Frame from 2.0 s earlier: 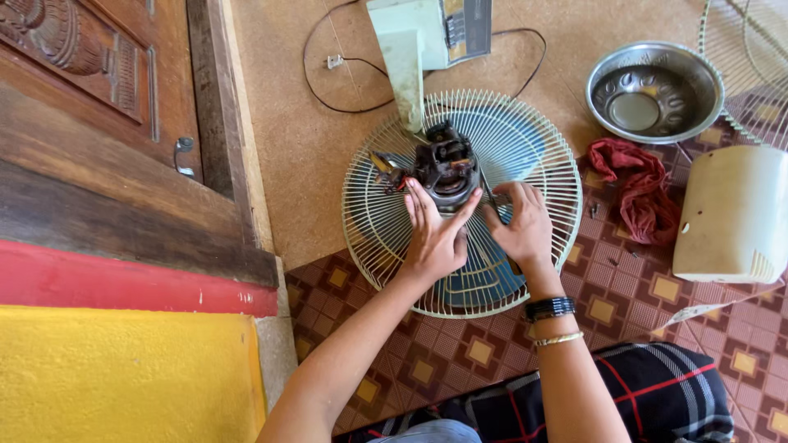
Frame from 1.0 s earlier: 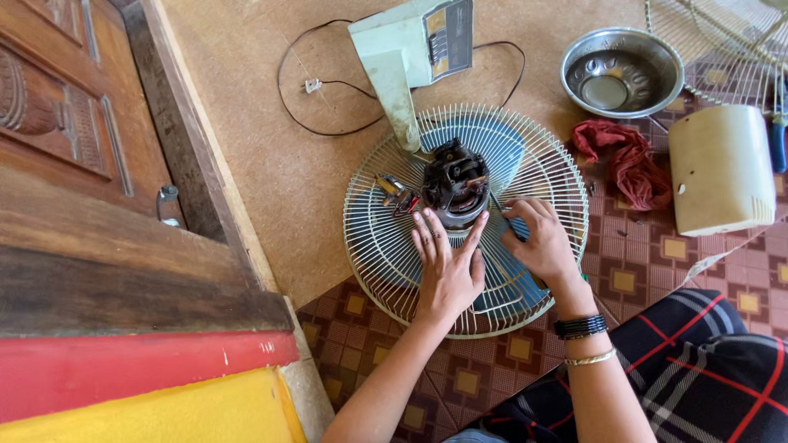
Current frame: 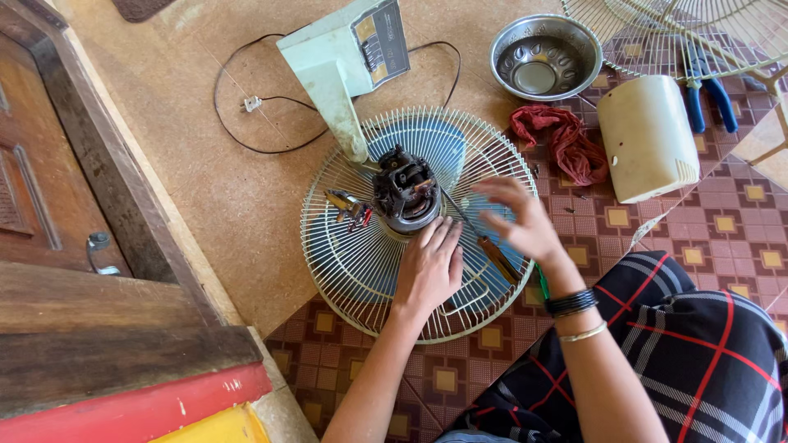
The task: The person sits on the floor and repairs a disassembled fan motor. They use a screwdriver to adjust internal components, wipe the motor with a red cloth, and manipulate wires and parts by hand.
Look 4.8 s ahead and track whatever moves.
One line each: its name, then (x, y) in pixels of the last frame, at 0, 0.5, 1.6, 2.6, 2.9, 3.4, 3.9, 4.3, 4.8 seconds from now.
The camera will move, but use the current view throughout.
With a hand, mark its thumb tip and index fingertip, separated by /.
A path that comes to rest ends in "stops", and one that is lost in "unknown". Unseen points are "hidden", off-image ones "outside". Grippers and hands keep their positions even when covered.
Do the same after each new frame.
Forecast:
small dark screw: hidden (561, 195) (437, 238) (450, 227) (440, 189) (430, 178) (430, 176) (422, 199) (413, 196)
left hand: (458, 247)/(456, 222) (452, 246)/(450, 231) (412, 199)/(401, 196) (409, 203)/(394, 195) (407, 198)/(403, 200) (408, 195)/(406, 198) (409, 193)/(399, 194) (408, 193)/(395, 197) (407, 192)/(384, 204)
right hand: (483, 216)/(475, 191) (561, 204)/(567, 191) (439, 244)/(440, 234) (450, 235)/(455, 227) (444, 196)/(444, 190) (433, 185)/(437, 177) (433, 181)/(437, 175) (429, 210)/(428, 199) (418, 206)/(422, 191)

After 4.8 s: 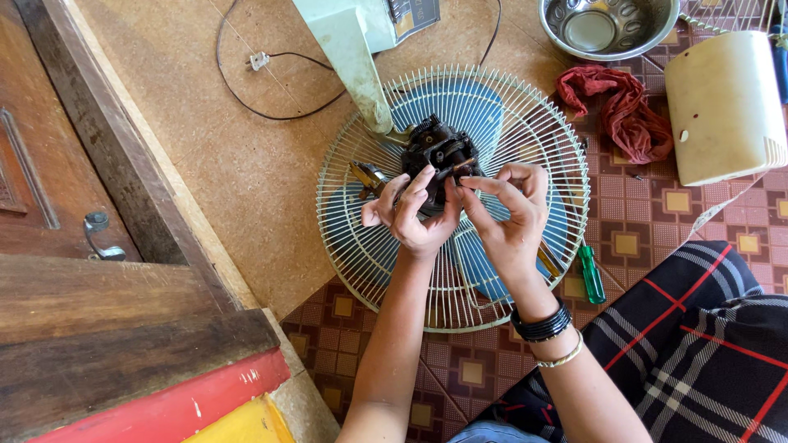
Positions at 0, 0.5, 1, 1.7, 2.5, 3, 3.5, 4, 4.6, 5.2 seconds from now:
small dark screw: (458, 182) (451, 179) (477, 187) (479, 168) (474, 166) (473, 166) (474, 164) stops
left hand: (448, 175)/(424, 191) (446, 177)/(424, 188) (448, 179)/(428, 188) (450, 179)/(430, 190) (447, 179)/(430, 190) (446, 180)/(431, 186) (448, 180)/(432, 186) (447, 180)/(431, 187) (449, 179)/(432, 187) (450, 180)/(439, 181)
right hand: (461, 195)/(470, 178) (458, 189)/(464, 175) (475, 199)/(486, 186) (477, 176)/(487, 165) (474, 174)/(485, 164) (476, 168)/(484, 172) (474, 165)/(482, 174) (492, 165)/(502, 182) (481, 164)/(484, 169) (483, 161)/(488, 196)

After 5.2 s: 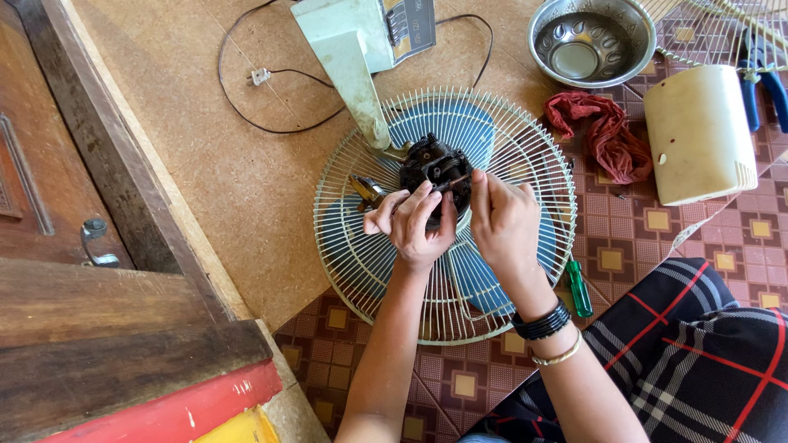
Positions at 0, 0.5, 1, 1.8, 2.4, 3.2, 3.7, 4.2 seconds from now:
small dark screw: hidden hidden hidden hidden (619, 190) (520, 211) (453, 196) (452, 193)
right hand: (478, 174)/(483, 207) (478, 188)/(484, 177) (475, 182)/(482, 187) (489, 183)/(496, 210) (623, 196)/(632, 187) (536, 217)/(535, 210) (457, 206)/(464, 195) (455, 205)/(462, 194)

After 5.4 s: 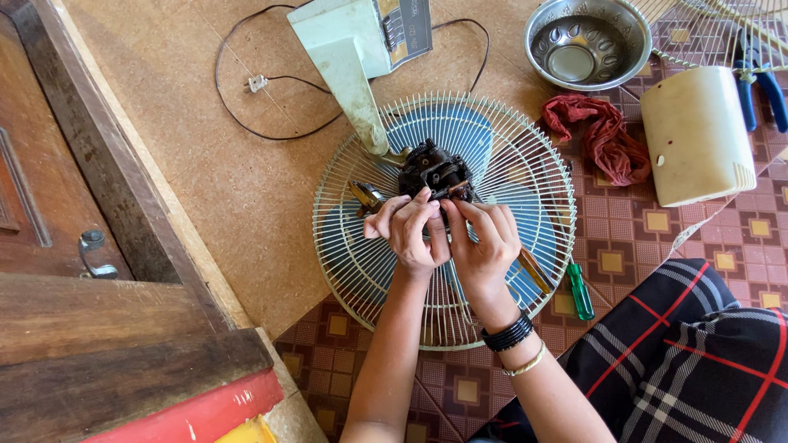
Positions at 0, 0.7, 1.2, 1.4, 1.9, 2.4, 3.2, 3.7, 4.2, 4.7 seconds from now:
left hand: (435, 208)/(435, 202) (426, 211)/(428, 203) (422, 210)/(423, 203) (422, 210)/(423, 205) (422, 209)/(424, 203) (422, 211)/(424, 203) (422, 211)/(425, 204) (422, 211)/(424, 205) (447, 220)/(452, 220) (475, 239)/(473, 237)
right hand: (449, 203)/(459, 202) (447, 200)/(455, 211) (448, 208)/(452, 203) (448, 208)/(456, 205) (445, 208)/(451, 205) (447, 204)/(453, 207) (451, 203)/(442, 217) (451, 203)/(442, 212) (576, 201)/(557, 220) (592, 185)/(593, 181)

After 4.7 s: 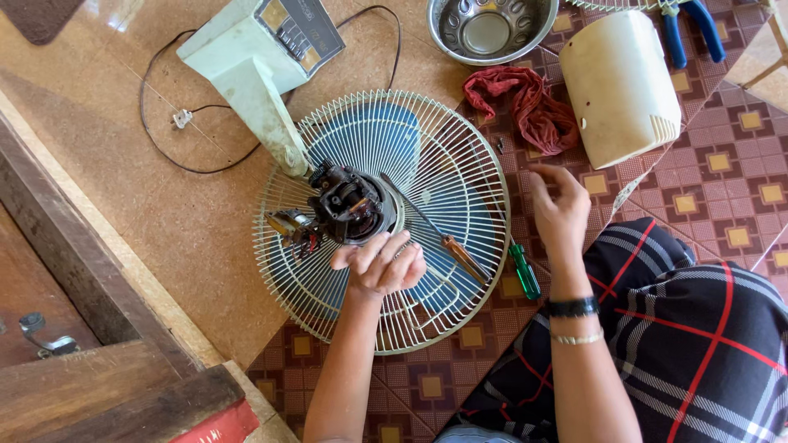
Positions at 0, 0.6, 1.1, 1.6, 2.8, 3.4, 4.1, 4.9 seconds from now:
small dark screw: hidden (503, 146) (480, 169) (435, 220) (469, 165) (452, 134) (432, 185) (421, 232)
left hand: (416, 250)/(413, 249) (432, 251)/(433, 245) (431, 254)/(428, 252) (434, 260)/(426, 255) (447, 189)/(416, 170) (427, 191)/(406, 175) (383, 243)/(372, 235) (291, 218)/(295, 185)
right hand: (533, 175)/(534, 169) (503, 147)/(511, 142) (489, 175)/(490, 162) (443, 227)/(454, 205) (476, 170)/(471, 165) (457, 131)/(461, 116) (440, 197)/(439, 181) (435, 233)/(427, 220)

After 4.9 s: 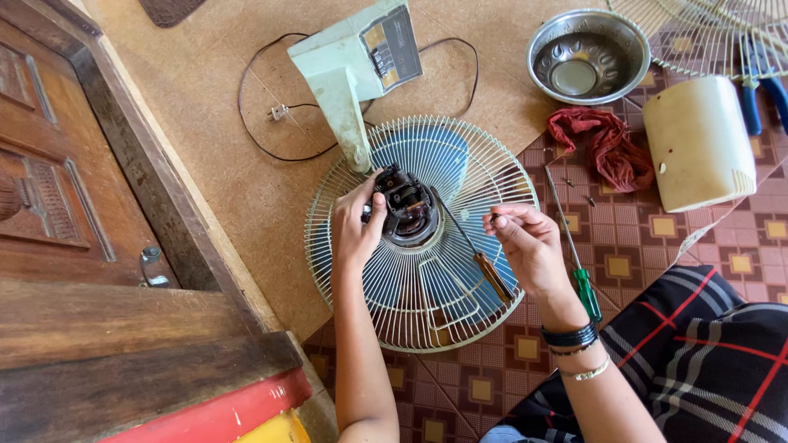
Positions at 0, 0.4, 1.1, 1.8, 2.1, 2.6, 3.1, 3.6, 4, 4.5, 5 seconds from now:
small dark screw: (491, 218) (497, 228) (437, 199) (431, 194) (431, 195) (435, 193) stops
left hand: (379, 195)/(378, 172) (402, 225)/(394, 183) (431, 204)/(442, 176) (425, 208)/(440, 185) (424, 208)/(441, 186) (431, 207)/(443, 182) (430, 204)/(444, 187) stops
right hand: (504, 220)/(498, 208) (511, 231)/(506, 219) (446, 204)/(439, 194) (447, 200)/(438, 193) (447, 202)/(438, 192) (442, 204)/(442, 189) (458, 200)/(443, 189) (447, 204)/(440, 189) (445, 207)/(440, 193) (449, 204)/(439, 194) (446, 199)/(442, 188)

